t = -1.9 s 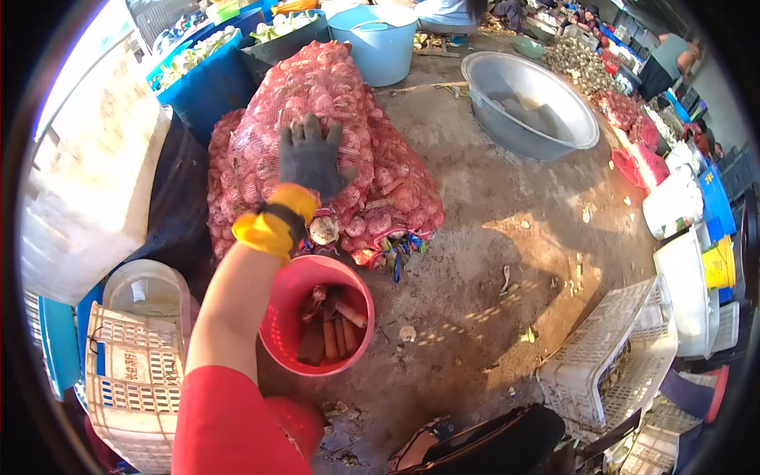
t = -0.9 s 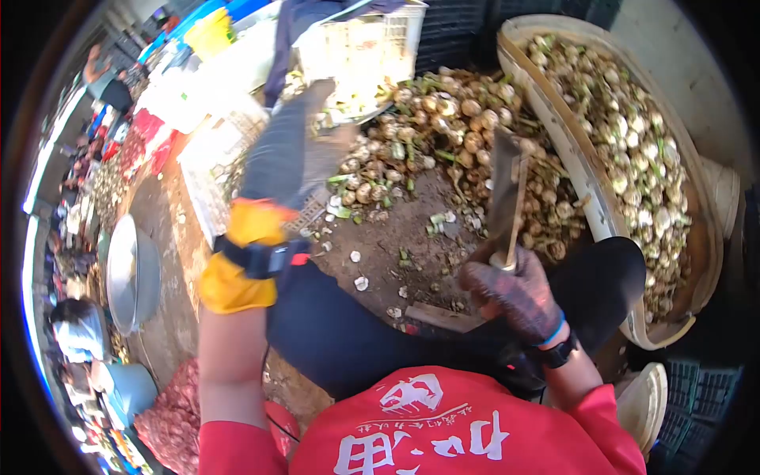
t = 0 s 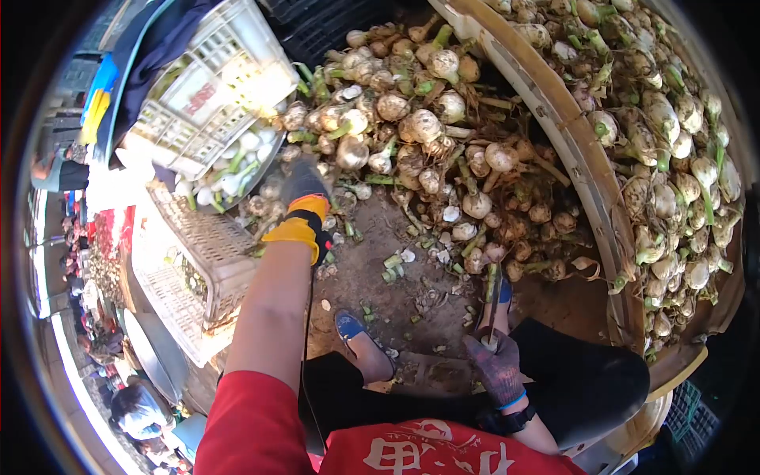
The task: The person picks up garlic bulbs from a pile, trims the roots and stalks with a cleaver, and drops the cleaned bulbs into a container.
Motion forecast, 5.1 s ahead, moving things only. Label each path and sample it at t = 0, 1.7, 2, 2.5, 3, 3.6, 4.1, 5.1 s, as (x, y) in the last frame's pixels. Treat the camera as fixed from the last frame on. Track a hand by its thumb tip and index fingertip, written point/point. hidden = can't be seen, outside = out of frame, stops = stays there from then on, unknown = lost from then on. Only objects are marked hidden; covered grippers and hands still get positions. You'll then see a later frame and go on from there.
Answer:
steel cleaver: (493, 303) (467, 334) (384, 418) (459, 375) (415, 444) (527, 350) (513, 321) (439, 388)
garlic bulb: hidden (400, 297) (386, 402) outside (326, 468) (407, 205) hidden hidden
garlic bulb: hidden (453, 304) (453, 304) (453, 304) (453, 304) (453, 304) (457, 296) (355, 459)
left hand: (323, 206)/(321, 202) (418, 314)/(417, 281) (404, 426)/(380, 367) outside/(361, 471) (277, 438)/(305, 457) (194, 377)/(275, 272) (456, 304)/(460, 285) (384, 466)/(360, 452)
right hand: (465, 344)/(471, 346) (442, 367)/(448, 366) (426, 425)/(436, 401) (449, 410)/(458, 401) (403, 461)/(415, 451) (482, 384)/(480, 392) (474, 357)/(472, 363) (452, 413)/(461, 402)

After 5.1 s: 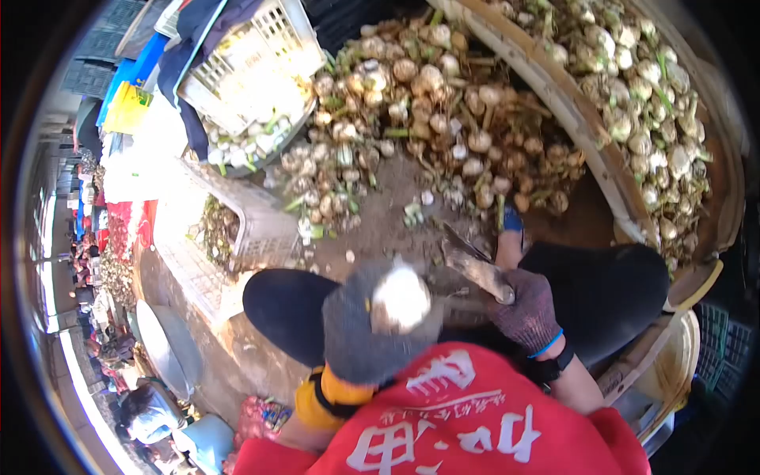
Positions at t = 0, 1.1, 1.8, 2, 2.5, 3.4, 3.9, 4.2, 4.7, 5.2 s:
steel cleaver: (473, 266) (503, 222) (492, 218) (467, 239) (477, 241) (491, 236) (476, 225) (474, 226) (463, 243) (372, 314)
garlic bulb: (400, 299) outside hidden hidden hidden hidden hidden hidden hidden hidden
garlic bulb: hidden hidden (403, 150) (422, 207) (391, 272) (372, 216) hidden hidden hidden hidden
garlic bulb: hidden hidden hidden hidden hidden hidden hidden (418, 78) (407, 208) (392, 256)
left hand: (434, 304)/(408, 270) (389, 36)/(412, 30) (417, 150)/(412, 130) (445, 225)/(431, 181) (419, 272)/(394, 236) (364, 185)/(373, 198) (446, 74)/(438, 82) (429, 74)/(428, 81) (425, 230)/(415, 176) (402, 281)/(381, 229)
right hand: (489, 293)/(496, 282) (484, 262)/(492, 271) (475, 256)/(483, 266) (469, 266)/(478, 259) (484, 282)/(494, 270) (475, 275)/(484, 277) (470, 254)/(455, 239) (458, 261)/(461, 239) (477, 260)/(484, 253) (442, 314)/(443, 288)

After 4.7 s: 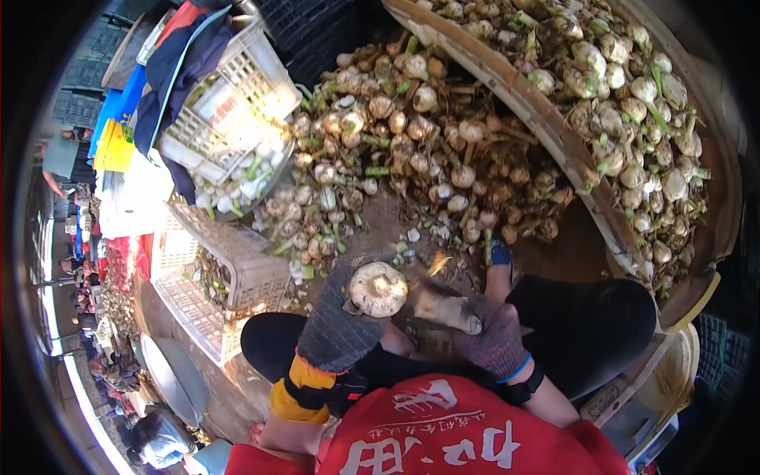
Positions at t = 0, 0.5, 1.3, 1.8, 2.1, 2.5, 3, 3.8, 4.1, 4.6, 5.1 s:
steel cleaver: (439, 308) (353, 383) (429, 349) (482, 277) (467, 275) (470, 276) (411, 336) (446, 294) (397, 335) (433, 312) (427, 339)
garlic bulb: (378, 289) (363, 342) (343, 372) (403, 80) hidden hidden hidden hidden hidden hidden hidden
garlic bulb: (401, 147) (401, 147) (401, 147) (401, 147) (401, 147) (404, 157) (395, 287) (359, 367) (361, 331) (324, 334) (293, 400)
left hand: (397, 308)/(384, 255) (374, 364)/(352, 317) (303, 313)/(327, 349) (320, 149)/(360, 126) (405, 159)/(392, 130) (412, 171)/(405, 144) (406, 336)/(387, 258) (401, 378)/(354, 329) (375, 350)/(356, 311) (360, 351)/(327, 297) (263, 332)/(274, 360)
right hand: (453, 324)/(461, 315) (417, 382)/(417, 358) (431, 369)/(431, 346) (461, 315)/(468, 319) (449, 302)/(464, 308) (450, 302)/(458, 309) (457, 335)/(462, 314) (460, 330)/(474, 321) (428, 353)/(441, 334) (435, 346)/(445, 335) (433, 359)/(443, 351)

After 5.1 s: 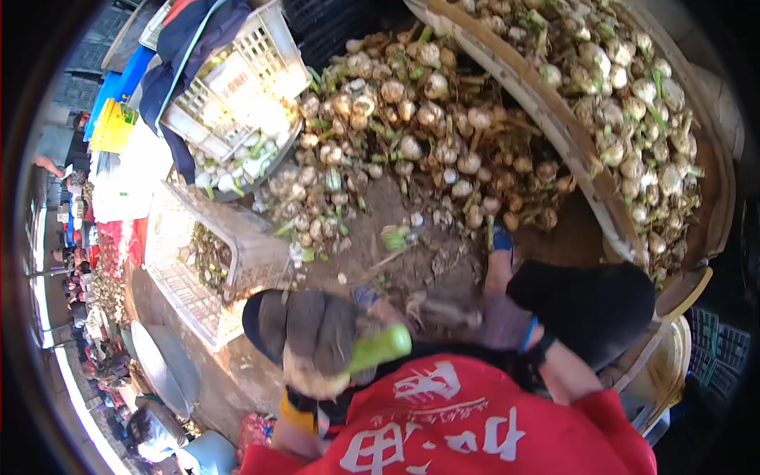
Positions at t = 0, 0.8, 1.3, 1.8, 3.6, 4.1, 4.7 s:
steel cleaver: (442, 312) (482, 249) (478, 247) (384, 336) (500, 249) (478, 246) (476, 255)
garlic bulb: (404, 169) (404, 169) (407, 219) (406, 285) (340, 253) hidden hidden
garlic bulb: hidden hidden hidden hidden hidden (443, 139) (422, 244)
left hand: (284, 297)/(294, 327) (405, 223)/(405, 218) (414, 222)/(404, 213) (396, 334)/(400, 299) (352, 240)/(349, 234) (443, 165)/(464, 149) (447, 264)/(433, 213)
right hand: (449, 332)/(458, 325) (463, 276)/(468, 278) (460, 276)/(469, 285) (445, 344)/(449, 317) (478, 293)/(485, 298) (461, 272)/(469, 279) (461, 288)/(470, 288)

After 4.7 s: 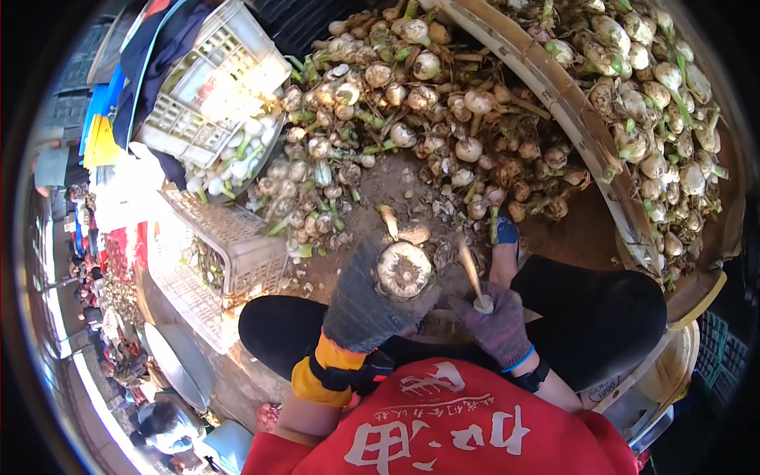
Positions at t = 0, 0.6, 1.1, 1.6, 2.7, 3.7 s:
steel cleaver: (470, 268) (456, 298) (421, 352) (514, 252) (473, 264) (469, 293)
garlic bulb: (403, 270) (357, 392) (320, 387) (363, 227) hidden hidden
garlic bulb: (403, 134) (403, 134) (403, 134) (403, 134) (396, 210) (363, 369)
left hand: (432, 290)/(414, 233) (386, 385)/(354, 358) (284, 349)/(306, 361) (339, 214)/(367, 215) (394, 234)/(383, 189) (392, 417)/(372, 353)
right hand: (453, 306)/(463, 304) (470, 328)/(481, 316) (418, 372)/(431, 360) (484, 302)/(489, 309) (460, 294)/(473, 296) (458, 324)/(467, 319)

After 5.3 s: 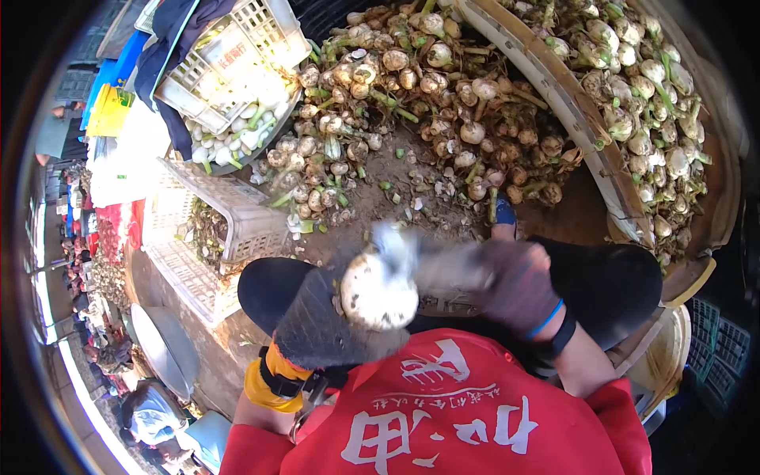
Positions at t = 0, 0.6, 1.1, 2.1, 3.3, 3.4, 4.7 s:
steel cleaver: (433, 261) (497, 214) (476, 217) (364, 337) (518, 234) (524, 218) (407, 315)
garlic bulb: (379, 292) outside hidden hidden hidden hidden hidden
garlic bulb: hidden hidden (363, 81) (390, 277) (365, 236) (383, 158) hidden
left hand: (388, 335)/(395, 263) (442, 128)/(440, 99) (365, 86)/(351, 97) (404, 291)/(382, 238) (340, 197)/(364, 210) (354, 149)/(383, 153) (416, 271)/(403, 222)
right hand: (479, 280)/(481, 262) (475, 257)/(474, 255) (459, 244)/(466, 251) (437, 334)/(431, 297) (482, 288)/(489, 290) (490, 269)/(495, 273) (466, 309)/(468, 277)

